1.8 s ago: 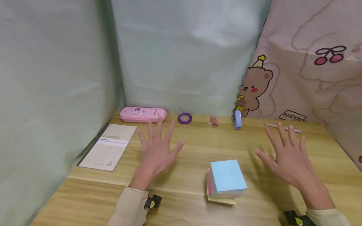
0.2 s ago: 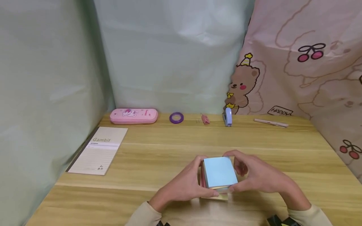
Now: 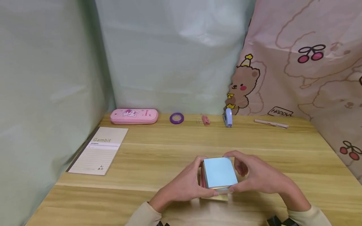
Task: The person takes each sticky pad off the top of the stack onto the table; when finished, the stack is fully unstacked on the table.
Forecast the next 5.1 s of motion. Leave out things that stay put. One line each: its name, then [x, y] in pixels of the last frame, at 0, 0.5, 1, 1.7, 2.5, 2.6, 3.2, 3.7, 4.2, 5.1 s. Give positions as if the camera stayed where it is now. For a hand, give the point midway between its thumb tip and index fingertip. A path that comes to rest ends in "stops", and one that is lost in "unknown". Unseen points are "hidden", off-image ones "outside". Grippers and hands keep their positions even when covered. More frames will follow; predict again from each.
blue sticky note pad: [220, 172] [224, 162] [202, 132] [176, 132] [175, 136] stops
right hand: [220, 174] [223, 164] [202, 134] [176, 131] [174, 135] [174, 137] [174, 139] [181, 124] [208, 132] [222, 175]

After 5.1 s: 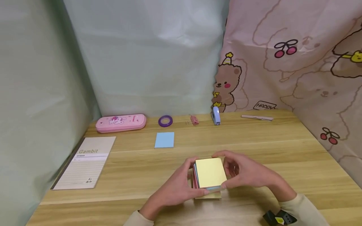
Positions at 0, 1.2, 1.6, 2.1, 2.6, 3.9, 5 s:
yellow sticky note pad: [211, 173] [211, 173] [214, 170] [212, 149] [204, 141] [190, 139] [188, 139]
right hand: [211, 173] [211, 176] [213, 172] [211, 151] [203, 141] [189, 139] [187, 139]

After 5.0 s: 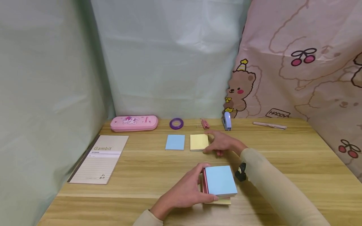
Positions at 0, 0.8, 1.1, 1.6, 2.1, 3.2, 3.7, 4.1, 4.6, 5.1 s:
blue sticky note pad: [221, 180] [221, 180] [221, 180] [221, 180] [221, 180] [221, 180] [222, 180] [223, 179] [225, 179] [228, 178]
right hand: [198, 142] [207, 136] [214, 143] [222, 169] [220, 180] [218, 181] [219, 180] [220, 180] [223, 180] [226, 178]

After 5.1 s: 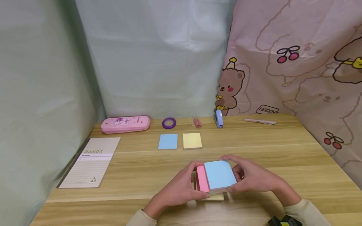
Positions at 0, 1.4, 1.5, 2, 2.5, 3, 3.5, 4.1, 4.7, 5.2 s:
blue sticky note pad: [220, 175] [229, 148] [227, 146] [222, 140] [218, 139] stops
right hand: [218, 175] [226, 149] [225, 147] [219, 140] [216, 140] [215, 139] [215, 139] [216, 138] [214, 170] [212, 178]

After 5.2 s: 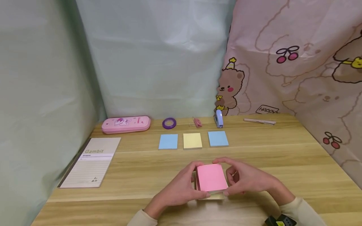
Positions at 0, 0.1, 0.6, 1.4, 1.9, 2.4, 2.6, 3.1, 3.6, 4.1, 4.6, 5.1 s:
pink sticky note pad: [212, 178] [212, 178] [212, 178] [213, 177] [216, 176] [222, 172] [223, 171] [232, 158] [245, 137] [244, 138] [242, 138] [240, 138]
right hand: [213, 178] [213, 178] [211, 179] [212, 179] [215, 178] [223, 173] [224, 171] [233, 159] [245, 139] [244, 138] [241, 139] [241, 139]

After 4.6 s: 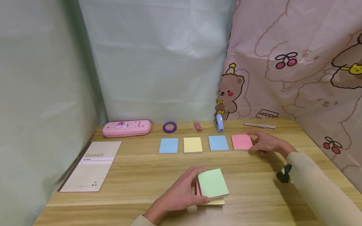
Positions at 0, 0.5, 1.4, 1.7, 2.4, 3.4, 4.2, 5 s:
green sticky note pad: [213, 183] [213, 183] [213, 183] [213, 183] [213, 183] [213, 183] [213, 185] [225, 174]
right hand: [242, 143] [241, 143] [241, 140] [237, 137] [212, 181] [211, 186] [212, 187] [225, 174]

